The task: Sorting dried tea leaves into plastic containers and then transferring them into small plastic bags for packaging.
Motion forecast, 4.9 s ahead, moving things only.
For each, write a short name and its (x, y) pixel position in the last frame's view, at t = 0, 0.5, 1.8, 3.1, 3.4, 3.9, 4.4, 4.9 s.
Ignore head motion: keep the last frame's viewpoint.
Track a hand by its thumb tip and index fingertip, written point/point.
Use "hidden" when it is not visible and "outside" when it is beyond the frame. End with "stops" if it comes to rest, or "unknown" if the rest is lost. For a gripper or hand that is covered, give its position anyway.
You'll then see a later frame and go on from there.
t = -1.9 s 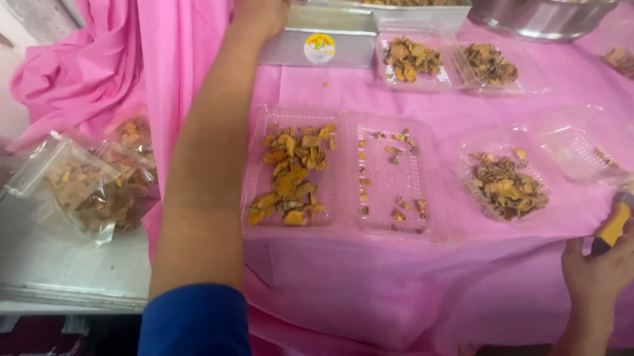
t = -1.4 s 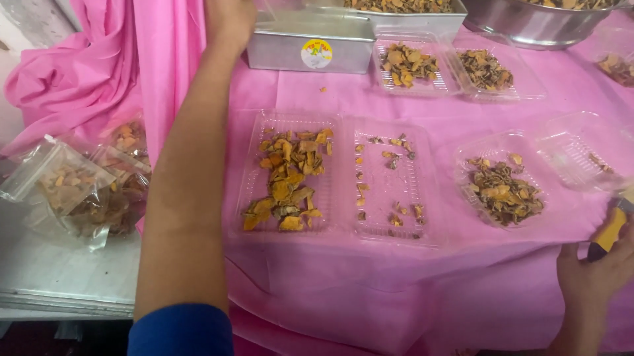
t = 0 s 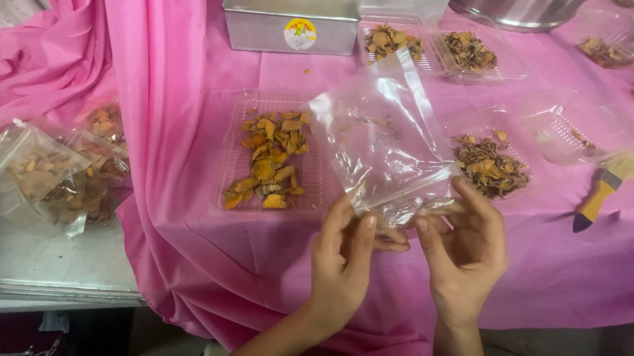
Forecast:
clear plastic zip bag: (384, 143) (386, 158) (424, 199) (392, 219) (406, 224) (374, 187) (362, 179) (385, 152)
left hand: (372, 221)/(370, 188) (367, 225)/(366, 183) (359, 203)/(353, 202) (326, 211)/(323, 226) (327, 208)/(329, 218) (396, 233)/(437, 210) (391, 206)/(417, 178) (428, 165)/(458, 145)
right hand: (420, 221)/(461, 183) (416, 219)/(468, 173) (452, 205)/(467, 182) (420, 263)/(427, 208) (427, 267)/(455, 211) (409, 237)/(447, 202) (474, 215)/(470, 190) (489, 183)/(470, 144)

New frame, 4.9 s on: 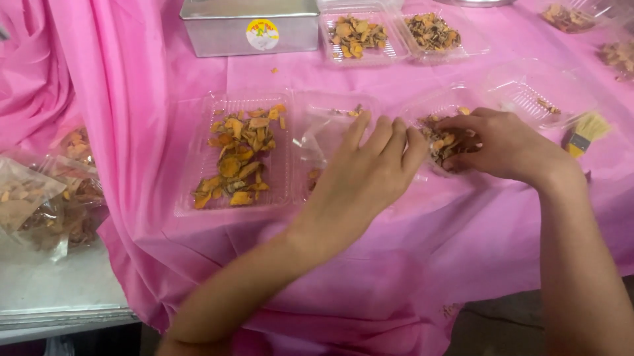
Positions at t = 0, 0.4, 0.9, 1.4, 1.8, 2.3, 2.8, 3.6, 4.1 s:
clear plastic zip bag: (342, 143) (411, 113) (433, 106) (437, 102) (439, 100) (443, 105) (447, 104) (419, 104) (423, 110)
bunch of dried brown leaf slices: (446, 140) (454, 141) (482, 90) (477, 92) (464, 95) (457, 108) (458, 100) hidden hidden
left hand: (386, 151)/(409, 128) (407, 133)/(417, 95) (440, 138)/(438, 94) (442, 129)/(439, 93) (445, 121)/(444, 86) (443, 123)/(441, 88) (446, 128)/(453, 82) (403, 126)/(414, 100) (413, 132)/(417, 103)
right hand: (456, 162)/(434, 125) (459, 148)/(451, 123) (476, 99)/(476, 79) (489, 84)/(484, 79) (478, 87)/(473, 91) (471, 111)/(472, 99) (475, 98)/(454, 94) (443, 167)/(427, 119) (467, 132)/(462, 118)

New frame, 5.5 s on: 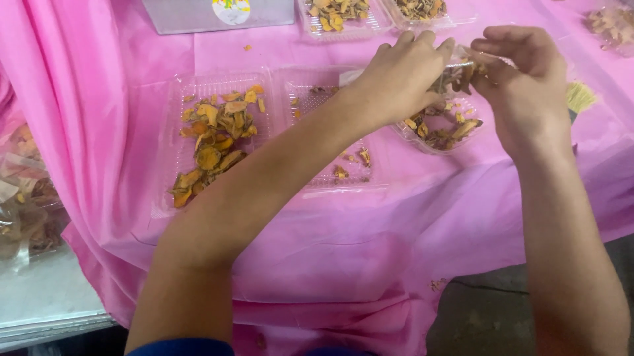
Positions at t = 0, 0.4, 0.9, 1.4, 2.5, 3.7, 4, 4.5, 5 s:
clear plastic zip bag: (441, 77) (444, 79) (447, 87) (418, 86) (436, 85) (416, 22) (405, 69) stops
left hand: (441, 102)/(444, 51) (441, 110)/(447, 56) (445, 111)/(454, 50) (411, 113)/(421, 53) (438, 119)/(454, 53) (426, 25)/(395, 22) (389, 108)/(427, 20) (397, 120)/(423, 26) (392, 113)/(428, 30)
right hand: (481, 65)/(488, 40) (457, 73)/(473, 68) (465, 112)/(464, 81) (424, 134)/(430, 109) (463, 76)/(473, 56) (449, 150)/(440, 107) (442, 128)/(428, 107) (423, 151)/(390, 118) (422, 136)/(406, 114)

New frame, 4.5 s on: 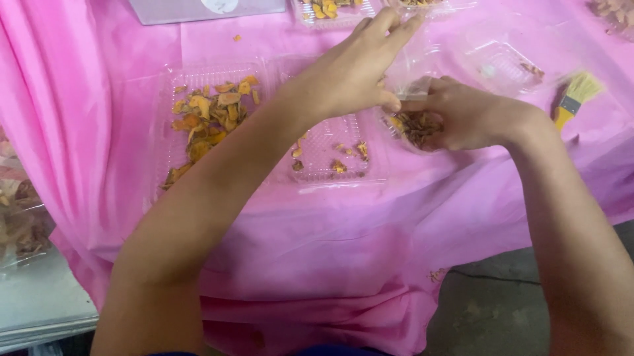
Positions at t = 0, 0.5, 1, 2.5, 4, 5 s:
clear plastic zip bag: (404, 64) (406, 61) (411, 47) (400, 48) (403, 66) (411, 62)
bunch of dried brown leaf slices: hidden hidden hidden (398, 49) (399, 67) (407, 64)
left hand: (395, 112)/(423, 11) (390, 105)/(428, 16) (414, 87)/(425, 1) (407, 71)/outside (409, 87)/(421, 13) (424, 85)/(434, 14)
right hand: (423, 145)/(389, 110) (422, 129)/(406, 106) (439, 29)/(439, 18) (406, 139)/(390, 83) (412, 126)/(400, 130) (479, 78)/(463, 77)

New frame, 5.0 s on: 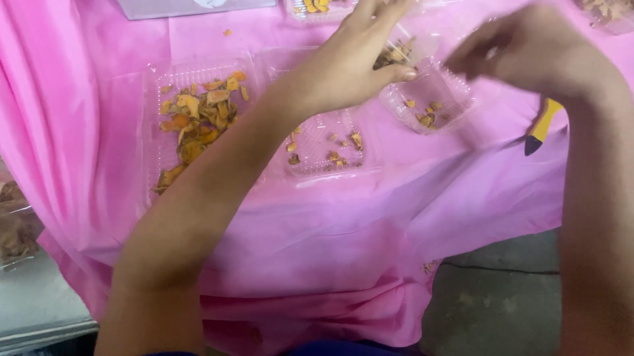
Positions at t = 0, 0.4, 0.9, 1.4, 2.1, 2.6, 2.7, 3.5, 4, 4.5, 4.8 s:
clear plastic zip bag: (398, 51) (395, 61) (393, 61) (403, 40) (420, 54) (435, 87) (435, 92) (456, 106) (461, 96) (471, 98) (469, 98)
bunch of dried brown leaf slices: (394, 53) (391, 61) (390, 64) (400, 47) (415, 75) (426, 104) (427, 110) (444, 130) (447, 121) (459, 119) (455, 114)
left hand: (412, 74)/(419, 2) (403, 82)/(417, 6) (412, 83)/outside (436, 76)/outside outside (487, 20)/(477, 29) (488, 26)/(482, 37) (474, 57)/(468, 70) (472, 51)/(468, 59) (481, 64)/(478, 61) (487, 69)/(465, 82)
right hand: (464, 66)/(449, 65) (424, 116)/(420, 129) (427, 94)/(419, 84) outside (470, 7)/outside (463, 47)/(478, 31) (461, 50)/(479, 43) (476, 68)/(479, 68) (484, 65)/(492, 65) (501, 62)/(497, 75) (505, 85)/(495, 75)

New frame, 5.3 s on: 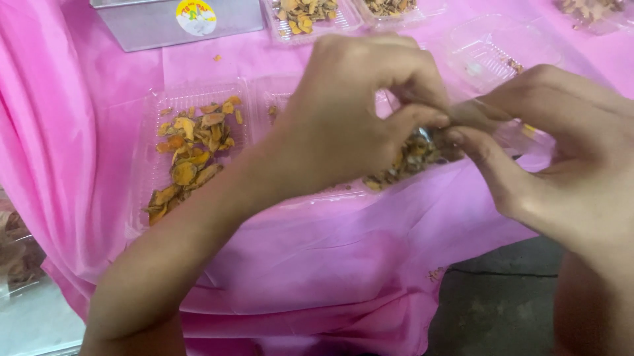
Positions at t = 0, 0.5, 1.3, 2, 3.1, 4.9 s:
clear plastic zip bag: (431, 138) (438, 131) (435, 146) (439, 153) (448, 150) hidden
bunch of dried brown leaf slices: (416, 156) (425, 147) (427, 156) (426, 166) (441, 157) hidden
left hand: (446, 114)/(437, 122) (405, 105)/(401, 106) (426, 139)/(375, 127) (394, 136)/(398, 132) (390, 113)/(389, 141) outside/(18, 241)
right hand: (448, 119)/(454, 120) (465, 115)/(464, 105) (470, 126)/(459, 128) (474, 137)/(478, 140) (488, 149)/(472, 131) (493, 129)/(459, 101)

